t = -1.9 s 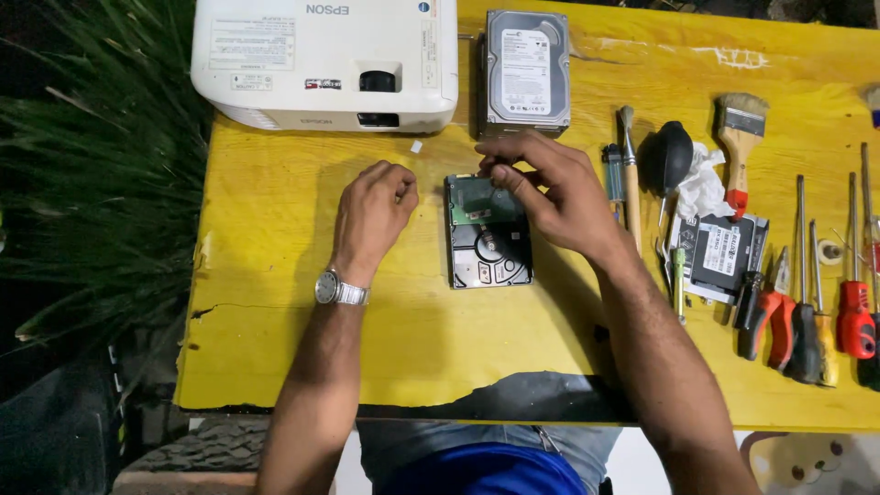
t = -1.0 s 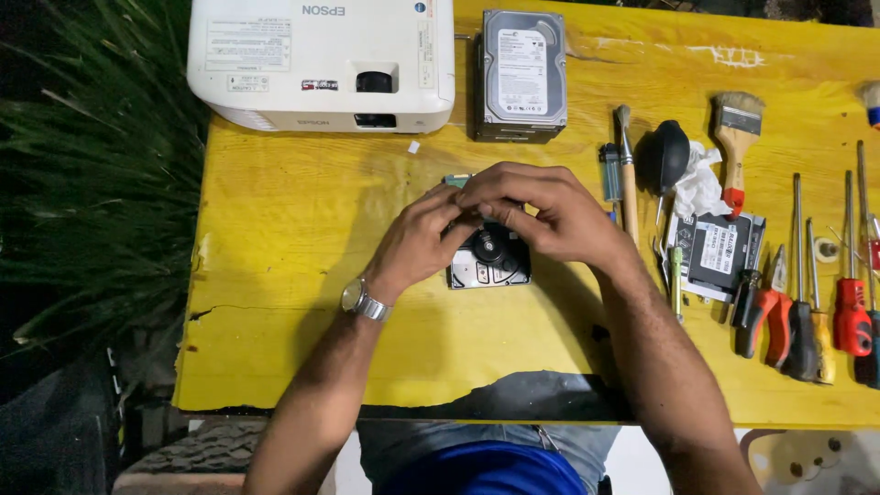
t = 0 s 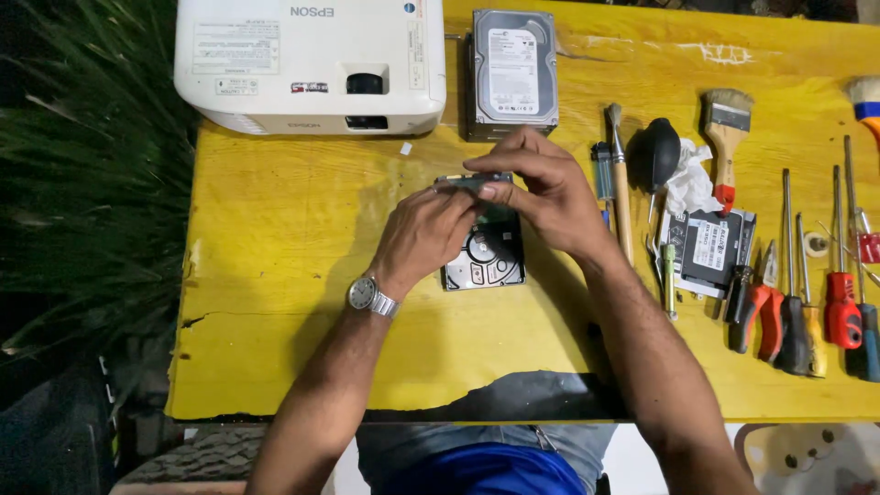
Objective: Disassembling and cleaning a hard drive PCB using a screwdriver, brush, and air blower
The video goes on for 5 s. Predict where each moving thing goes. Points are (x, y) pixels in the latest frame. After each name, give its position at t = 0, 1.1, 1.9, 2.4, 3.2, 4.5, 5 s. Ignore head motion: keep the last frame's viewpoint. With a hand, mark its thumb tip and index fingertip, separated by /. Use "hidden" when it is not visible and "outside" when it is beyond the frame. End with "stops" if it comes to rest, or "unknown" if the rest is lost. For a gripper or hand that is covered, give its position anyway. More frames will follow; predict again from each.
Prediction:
small blue-handled screwdriver: (487, 183) (478, 191) (487, 188) (490, 185) (514, 158) hidden hidden
left hand: (476, 208)/(474, 204) (477, 208)/(468, 205) (478, 220)/(472, 210) (468, 215)/(464, 211) (395, 174)/(392, 169) (479, 191)/(477, 203) (475, 194)/(478, 202)
right hand: (483, 190)/(473, 167) (464, 206)/(459, 183) (486, 184)/(463, 171) (497, 175)/(470, 156) (522, 144)/(506, 127) (498, 169)/(485, 159) (504, 177)/(482, 157)

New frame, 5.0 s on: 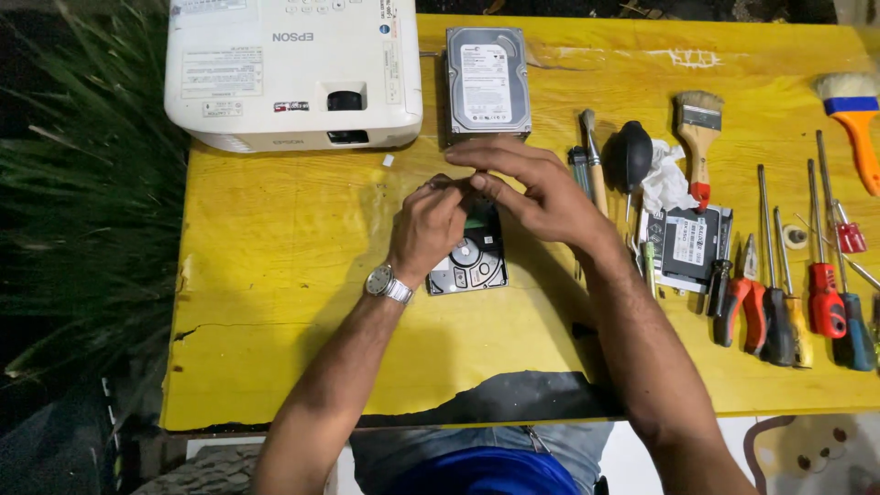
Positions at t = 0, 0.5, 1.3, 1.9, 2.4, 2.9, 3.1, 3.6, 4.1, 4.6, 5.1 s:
small blue-handled screwdriver: hidden hidden (479, 162) (474, 166) (473, 165) (473, 167) (475, 171) (477, 171) (503, 148) (499, 151) (488, 153)
left hand: (454, 200)/(457, 207) (466, 192)/(463, 193) (457, 202)/(459, 203) (470, 206)/(462, 203) (459, 215)/(464, 198) (472, 212)/(465, 202) (470, 213)/(464, 199) (458, 217)/(459, 207) (459, 207)/(464, 204) (433, 187)/(439, 189) (375, 185)/(368, 189)
right hand: (471, 180)/(448, 162) (468, 177)/(464, 165) (472, 165)/(464, 145) (457, 179)/(457, 158) (471, 166)/(452, 126) (459, 176)/(446, 157) (467, 171)/(448, 153) (483, 165)/(452, 151) (520, 136)/(497, 109) (517, 134)/(495, 111) (499, 141)/(480, 117)

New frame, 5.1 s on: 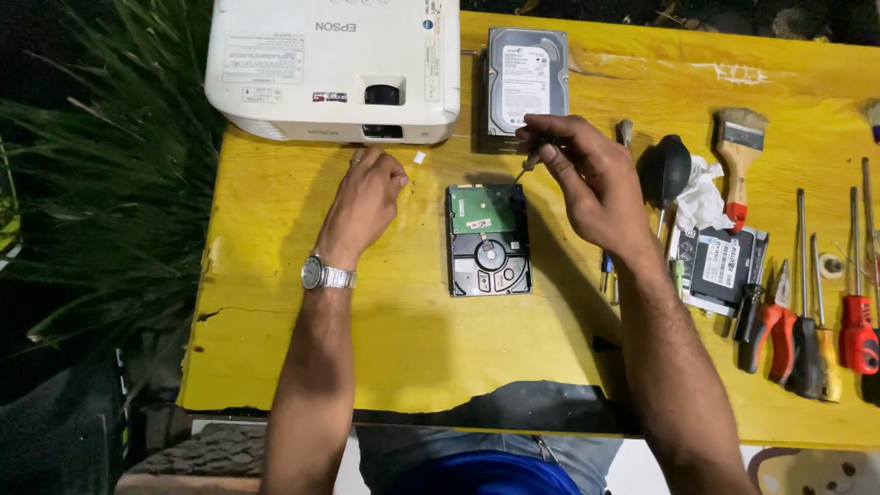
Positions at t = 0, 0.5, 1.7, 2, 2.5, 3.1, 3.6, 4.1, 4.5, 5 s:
small blue-handled screwdriver: (531, 159) (528, 157) (522, 163) (520, 164) (517, 168) (515, 161) (507, 166) (515, 157) stops
left hand: (405, 181)/(397, 185) (454, 198)/(488, 171) (472, 214)/(505, 188) (476, 212)/(505, 192) (491, 216)/(496, 195) (478, 206)/(488, 207) (471, 201)/(493, 193) (485, 194)/(492, 191) (495, 187)/(498, 181) (488, 187)/(494, 185)
right hand: (543, 148)/(526, 123) (543, 143)/(531, 119) (521, 148)/(524, 124) (516, 152)/(519, 129) (524, 156)/(505, 132) (507, 160)/(502, 137) (512, 151)/(490, 133) (499, 160)/(492, 144) (504, 164)/(502, 133) (521, 152)/(505, 129)

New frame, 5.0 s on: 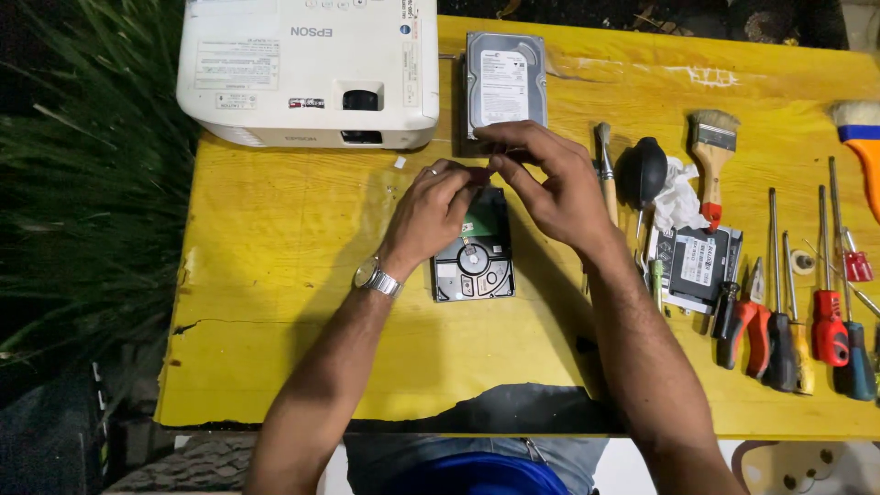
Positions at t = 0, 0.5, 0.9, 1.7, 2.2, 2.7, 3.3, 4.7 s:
small blue-handled screwdriver: (494, 161) (505, 160) (506, 157) (474, 163) (456, 173) (445, 180) (436, 176) hidden
left hand: (468, 191)/(474, 188) (471, 201)/(475, 197) (465, 197)/(474, 191) (395, 195)/(395, 196) (390, 186)/(396, 186) (425, 199)/(427, 208) (414, 204)/(415, 212) (417, 209)/(413, 215)
right hand: (497, 157)/(481, 133) (511, 146)/(499, 120) (512, 143)/(503, 117) (487, 152)/(481, 125) (462, 165)/(455, 143) (441, 172)/(436, 151) (421, 178)/(417, 155) (417, 180)/(399, 160)

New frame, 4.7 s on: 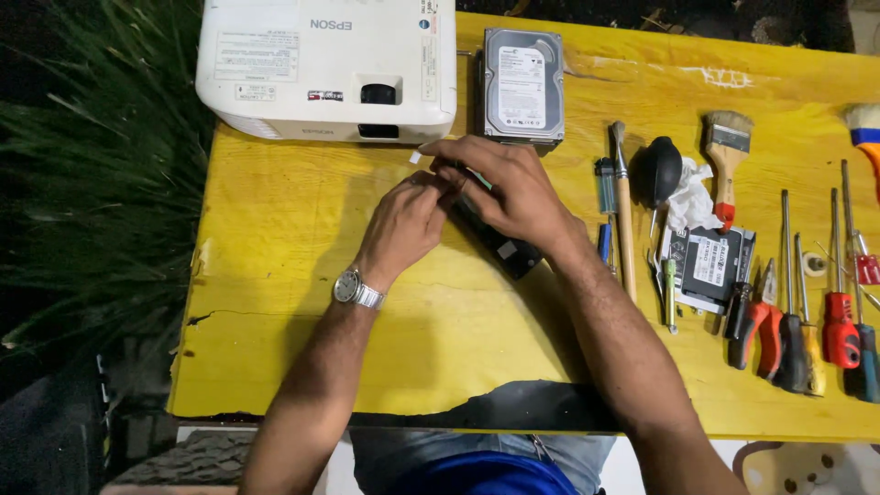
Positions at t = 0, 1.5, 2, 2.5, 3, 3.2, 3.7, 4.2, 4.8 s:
hard drive with black underside and round motor: (498, 239) (479, 253) (476, 259) (482, 252) stops
left hand: (435, 203)/(431, 209) (472, 246)/(458, 217) (467, 235)/(446, 229) (471, 246)/(453, 220) (474, 234)/(456, 209) (473, 230)/(461, 198) (468, 230)/(462, 190) (464, 219)/(456, 206) (443, 197)/(453, 198)
right hand: (442, 172)/(425, 151) (439, 173)/(417, 156) (429, 147)/(436, 187) (440, 148)/(460, 192) (473, 201)/(459, 176) (441, 180)/(453, 167) (463, 179)/(451, 162) (439, 174)/(439, 143) (463, 160)/(437, 139)

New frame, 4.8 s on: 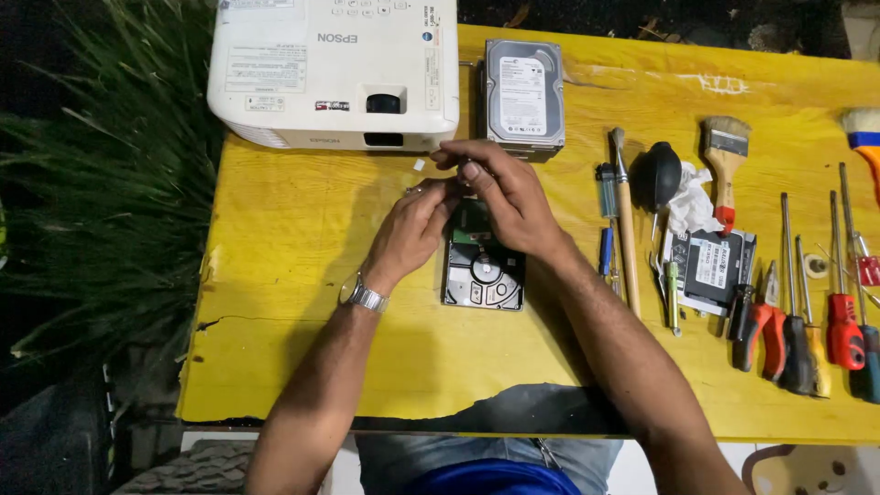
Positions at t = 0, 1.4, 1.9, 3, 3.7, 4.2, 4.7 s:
green circuit board: (473, 220) (473, 220) (473, 220) (473, 220) (491, 220) stops
small blue-handled screwdriver: (463, 170) (479, 175) (483, 172) (581, 164) (548, 181) (536, 187) (541, 183)
left hand: (446, 202)/(456, 203) (450, 212)/(456, 202) (457, 212)/(456, 202) (410, 189)/(411, 189) (487, 250)/(487, 193) (482, 243)/(489, 196) (481, 230)/(496, 189)
right hand: (466, 165)/(441, 145) (465, 195)/(457, 143) (470, 190)/(462, 139) (562, 188)/(575, 162) (550, 203)/(560, 183) (536, 208)/(547, 194) (514, 214)/(520, 203)

